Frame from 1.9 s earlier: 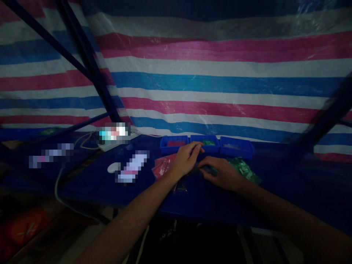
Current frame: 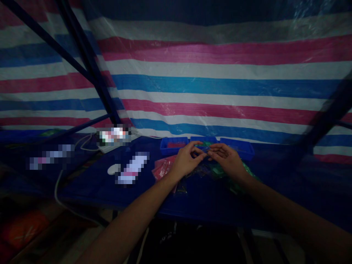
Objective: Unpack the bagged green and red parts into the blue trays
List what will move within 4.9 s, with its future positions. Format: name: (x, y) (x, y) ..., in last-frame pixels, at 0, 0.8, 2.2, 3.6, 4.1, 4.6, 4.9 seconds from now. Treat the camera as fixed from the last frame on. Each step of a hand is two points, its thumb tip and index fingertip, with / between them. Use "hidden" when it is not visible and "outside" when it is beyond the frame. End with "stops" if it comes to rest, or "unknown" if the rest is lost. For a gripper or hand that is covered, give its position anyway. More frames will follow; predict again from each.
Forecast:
left hand: (205, 154)/(204, 144) (206, 153)/(205, 148) (206, 154)/(204, 145) (203, 153)/(204, 152) (204, 153)/(209, 150) (203, 154)/(205, 148) (205, 156)/(206, 148)
right hand: (210, 154)/(211, 149) (210, 154)/(210, 150) (209, 157)/(209, 151) (213, 150)/(214, 144) (211, 156)/(208, 155) (208, 159)/(206, 157) (209, 156)/(206, 151)

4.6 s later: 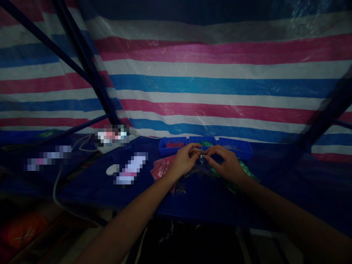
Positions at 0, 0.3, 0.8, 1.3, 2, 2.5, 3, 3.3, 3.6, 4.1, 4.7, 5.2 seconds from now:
small clear plastic bag: hidden hidden hidden hidden hidden hidden hidden hidden (199, 168) (204, 153) stops
left hand: (202, 154)/(203, 148) (203, 156)/(204, 148) (203, 155)/(202, 147) (205, 153)/(199, 146) (195, 145)/(195, 141) (197, 147)/(198, 146) (199, 148)/(199, 146) (199, 149)/(199, 146) (202, 153)/(204, 150) (203, 155)/(204, 153) stops
right hand: (207, 159)/(205, 157) (207, 156)/(205, 151) (207, 157)/(207, 150) (208, 156)/(208, 154) (218, 152)/(218, 148) (195, 183)/(187, 178) (194, 178)/(188, 175) (196, 177)/(188, 175) (201, 167)/(195, 165) (207, 156)/(209, 149) (207, 156)/(206, 154) (207, 156)/(206, 155)

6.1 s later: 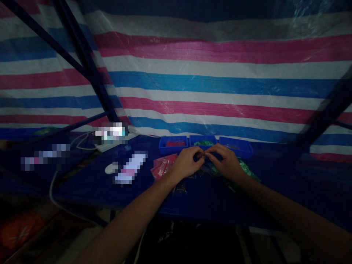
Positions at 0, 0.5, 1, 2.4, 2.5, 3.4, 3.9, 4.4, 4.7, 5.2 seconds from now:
small clear plastic bag: (204, 155) (205, 155) (204, 153) (209, 149) (208, 150) (205, 155) (204, 154) (204, 152) (203, 149) (215, 142)
left hand: (204, 158)/(205, 158) (204, 156)/(206, 150) (203, 152)/(203, 145) (207, 152)/(210, 150) (208, 153)/(210, 151) (206, 156)/(209, 156) (202, 153)/(204, 150) (204, 152)/(199, 147) (193, 140)/(200, 140) (198, 144)/(202, 143)
right hand: (208, 155)/(206, 155) (208, 155)/(208, 150) (206, 156)/(206, 151) (212, 150)/(212, 146) (210, 153)/(207, 149) (209, 154)/(207, 153) (207, 156)/(207, 153) (208, 155)/(208, 149) (209, 153)/(209, 147) (218, 144)/(218, 138)

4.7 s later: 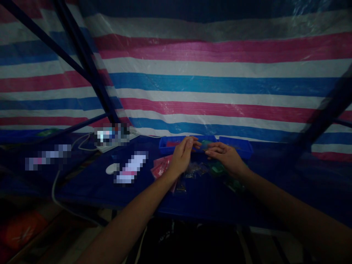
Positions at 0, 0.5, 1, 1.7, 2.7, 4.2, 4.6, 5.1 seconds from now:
small clear plastic bag: (203, 149) (214, 142) hidden hidden hidden hidden hidden hidden
small clear plastic bag: hidden hidden hidden hidden (205, 152) (198, 149) (199, 149) (207, 149)
left hand: (193, 140)/(199, 140) (197, 144)/(201, 143) (200, 147)/(204, 147) (199, 146)/(202, 146) (204, 152)/(207, 150) (199, 146)/(197, 136) (198, 146)/(195, 138) (203, 151)/(199, 145)
right hand: (208, 153)/(209, 147) (217, 144)/(218, 138) (217, 148)/(217, 144) (197, 183)/(188, 181) (208, 153)/(209, 148) (207, 164)/(203, 161) (209, 161)/(204, 155) (214, 149)/(211, 146)

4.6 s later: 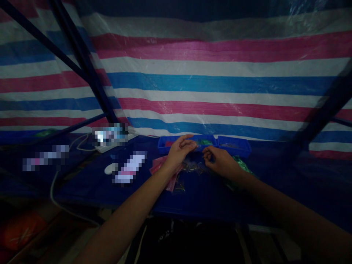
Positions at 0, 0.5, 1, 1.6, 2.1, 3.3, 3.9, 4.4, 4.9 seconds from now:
small clear plastic bag: (198, 148) (206, 148) (206, 151) (206, 151) (205, 151) (204, 148) (206, 150) (203, 152) (203, 151)
left hand: (196, 145)/(194, 138) (201, 150)/(198, 145) (203, 153)/(199, 146) (204, 154)/(200, 147) (204, 154)/(201, 148) (201, 149)/(203, 148) (206, 155)/(206, 151) (205, 157)/(204, 146) (207, 157)/(206, 149)
right hand: (208, 160)/(202, 154) (212, 148)/(209, 146) (210, 151)/(209, 149) (209, 152)/(208, 150) (209, 153)/(206, 150) (210, 150)/(205, 141) (210, 149)/(209, 140) (206, 154)/(204, 145) (205, 153)/(205, 146)

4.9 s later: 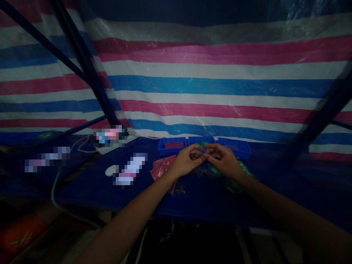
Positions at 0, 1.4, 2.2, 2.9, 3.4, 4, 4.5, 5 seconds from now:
small clear plastic bag: (203, 153) (204, 155) (209, 155) (217, 143) hidden hidden hidden hidden
small green plastic bag: hidden hidden hidden (218, 170) (218, 170) (218, 160) (207, 153) (205, 154)
left hand: (207, 159)/(206, 151) (203, 157)/(204, 156) (208, 159)/(207, 158) (200, 149)/(201, 147) (195, 151)/(197, 150) (200, 156)/(202, 155) (204, 157)/(205, 151) (208, 161)/(208, 153)
right hand: (206, 155)/(205, 148) (205, 158)/(206, 150) (206, 163)/(204, 152) (217, 145)/(219, 142) (216, 159)/(215, 155) (215, 163)/(211, 161) (208, 157)/(208, 150) (208, 155)/(208, 150)

